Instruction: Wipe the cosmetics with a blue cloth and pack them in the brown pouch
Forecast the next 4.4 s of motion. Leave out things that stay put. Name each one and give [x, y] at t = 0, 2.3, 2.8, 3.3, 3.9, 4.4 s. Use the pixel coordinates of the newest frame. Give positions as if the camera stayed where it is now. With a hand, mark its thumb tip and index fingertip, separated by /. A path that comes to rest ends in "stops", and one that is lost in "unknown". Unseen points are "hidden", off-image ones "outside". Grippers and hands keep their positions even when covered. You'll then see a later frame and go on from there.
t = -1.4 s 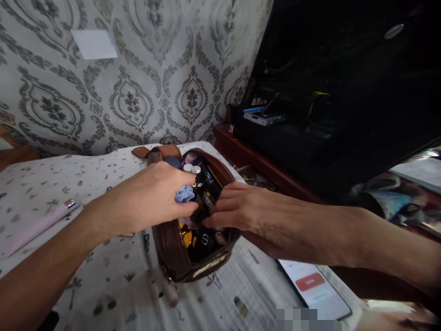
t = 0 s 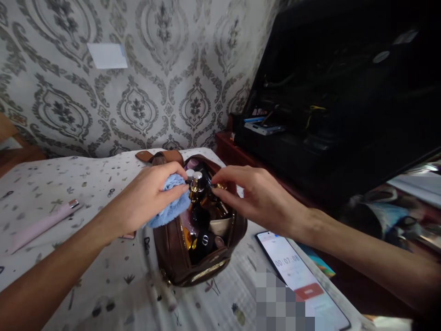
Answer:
blue cloth: [171, 202] [119, 277] [80, 254] outside outside outside
brown leather pouch: [198, 225] hidden hidden [187, 220] stops
left hand: [186, 183]/[184, 182] [121, 262]/[130, 255] [66, 234]/[76, 229] outside outside outside

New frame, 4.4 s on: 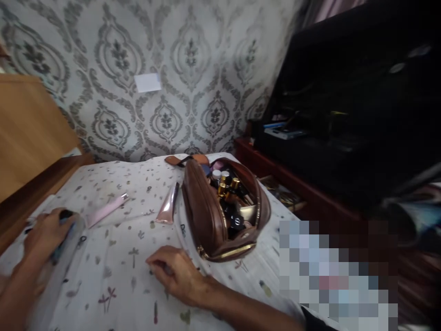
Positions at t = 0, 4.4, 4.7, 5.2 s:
blue cloth: [59, 245] [202, 231] [204, 207] [213, 202]
green-lidded jar: [68, 217] hidden [253, 182] [256, 186]
brown leather pouch: [224, 208] [227, 206] [227, 214] [226, 216]
left hand: [75, 209]/[67, 213] [206, 200]/[211, 202] [215, 183]/[215, 186] [233, 182]/[232, 182]

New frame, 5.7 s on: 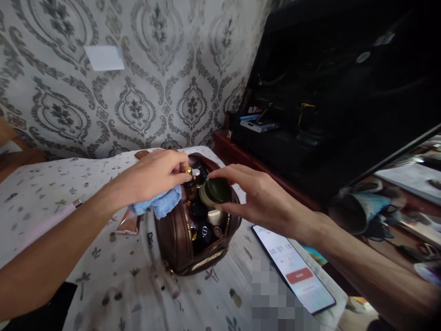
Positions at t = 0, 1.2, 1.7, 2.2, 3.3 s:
blue cloth: [160, 202] [167, 189] [166, 189] [165, 188] [143, 237]
green-lidded jar: [216, 192] [201, 203] stops
brown leather pouch: [196, 221] [196, 219] [196, 219] [196, 219] [192, 212]
left hand: [188, 173]/[181, 179] [181, 173]/[183, 171] [181, 172]/[181, 168] [184, 172]/[182, 172] [153, 202]/[173, 202]
right hand: [215, 198]/[208, 179] [208, 205]/[194, 197] [207, 203]/[196, 200] [214, 201]/[203, 198] [240, 244]/[214, 231]

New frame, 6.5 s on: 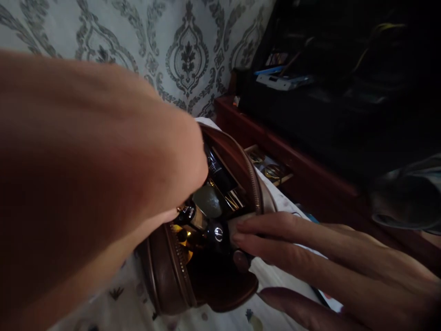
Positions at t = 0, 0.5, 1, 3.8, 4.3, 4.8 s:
blue cloth: hidden hidden [137, 240] hidden hidden outside
gold-capped foundation bottle: hidden hidden [211, 162] [216, 185] stops
brown leather pouch: [207, 230] [208, 239] [204, 237] [201, 219] [190, 223] [180, 226]
right hand: [267, 280]/[234, 240] [274, 268]/[239, 235] [285, 276]/[235, 244] outside/[260, 301] unknown

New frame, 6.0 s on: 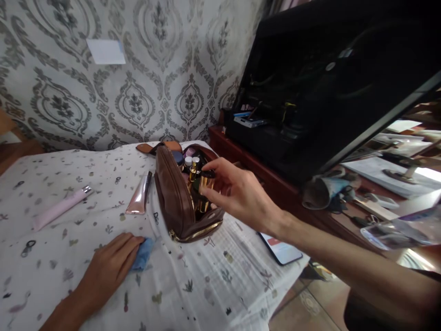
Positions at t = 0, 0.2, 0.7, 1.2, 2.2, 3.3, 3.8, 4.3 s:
blue cloth: [143, 254] [142, 255] [143, 254] [126, 242] [19, 230] [90, 246] [88, 245] [104, 242]
gold-capped foundation bottle: [205, 187] [204, 198] hidden hidden hidden hidden hidden hidden
white tube with black cap: hidden hidden hidden outside outside [108, 265] [82, 272] [94, 296]
left hand: [136, 251]/[143, 242] [136, 249]/[143, 243] [136, 247]/[143, 243] [117, 256]/[121, 252] [31, 220]/[26, 214] [97, 237]/[92, 242] [94, 236]/[95, 229] [115, 245]/[110, 219]
right hand: [201, 187]/[200, 175] [202, 205]/[199, 190] [213, 211]/[210, 222] [101, 271]/[103, 277] [94, 272]/[99, 259] [109, 269]/[113, 244] [107, 258]/[115, 249] [110, 246]/[113, 255]

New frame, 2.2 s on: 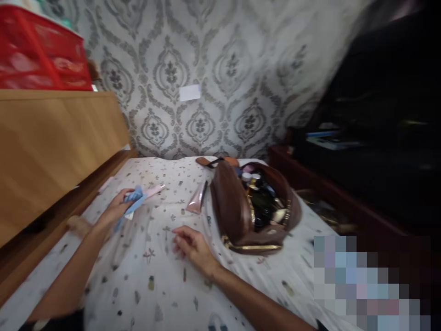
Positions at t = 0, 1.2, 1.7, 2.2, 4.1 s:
blue cloth: [134, 200] [167, 223] [164, 222] [176, 224] hidden
white tube with black cap: [130, 213] [191, 233] [184, 227] [195, 241] [234, 226]
left hand: [141, 195]/[136, 191] [173, 218]/[167, 221] [169, 217]/[168, 214] [184, 228]/[179, 209] unknown
right hand: [172, 240]/[171, 235] [177, 245]/[180, 228] [179, 234]/[182, 232] [186, 224]/[182, 235] [200, 210]/[199, 221]

